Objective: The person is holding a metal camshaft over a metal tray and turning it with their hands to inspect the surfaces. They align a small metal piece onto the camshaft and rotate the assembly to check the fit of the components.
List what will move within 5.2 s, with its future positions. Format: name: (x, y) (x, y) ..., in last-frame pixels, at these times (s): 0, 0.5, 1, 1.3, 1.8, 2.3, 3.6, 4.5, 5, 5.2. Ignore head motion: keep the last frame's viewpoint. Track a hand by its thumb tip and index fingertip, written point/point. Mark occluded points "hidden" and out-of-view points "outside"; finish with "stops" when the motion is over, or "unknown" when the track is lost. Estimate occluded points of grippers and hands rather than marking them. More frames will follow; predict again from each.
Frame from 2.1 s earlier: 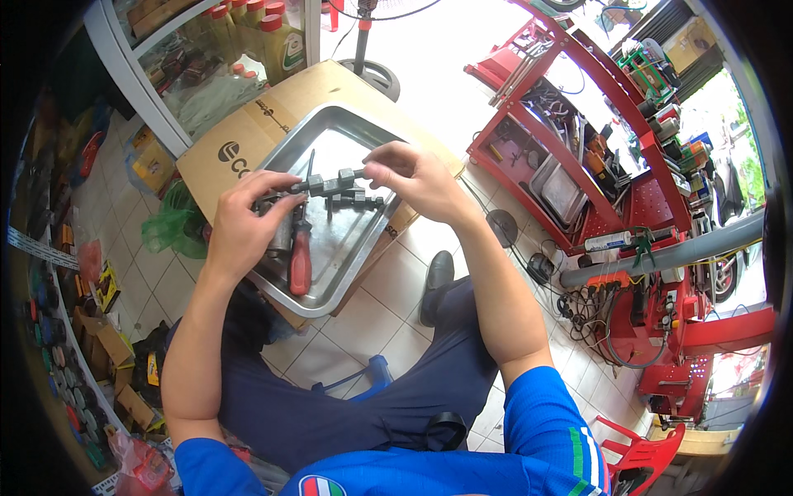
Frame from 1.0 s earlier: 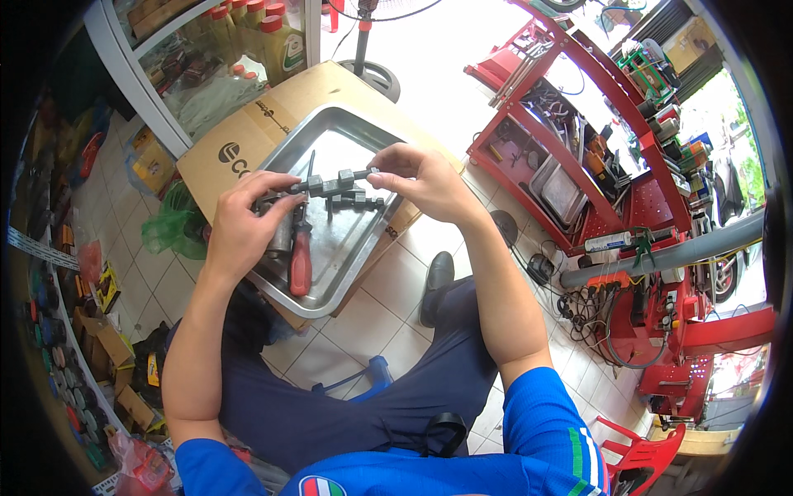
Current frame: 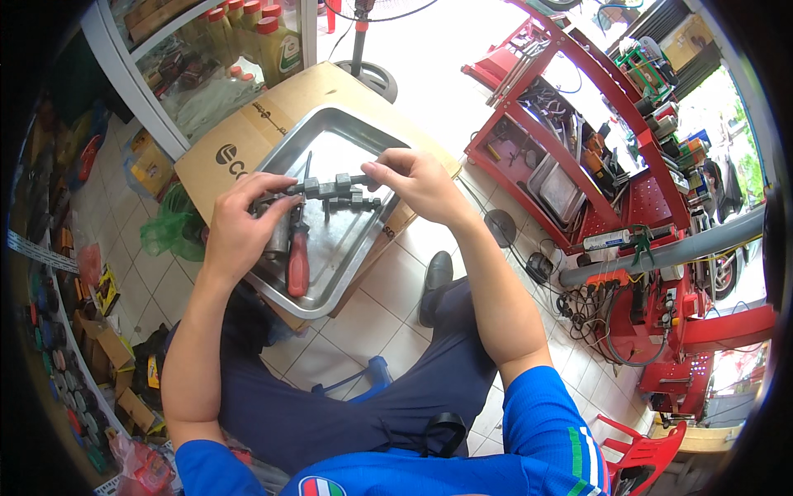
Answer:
right hand: (364, 169)/(368, 178) (360, 168)/(361, 174) (367, 186)/(367, 172) (365, 164)/(365, 173) (368, 179)/(372, 172) (368, 167)/(370, 174) (366, 182)/(370, 175) stops

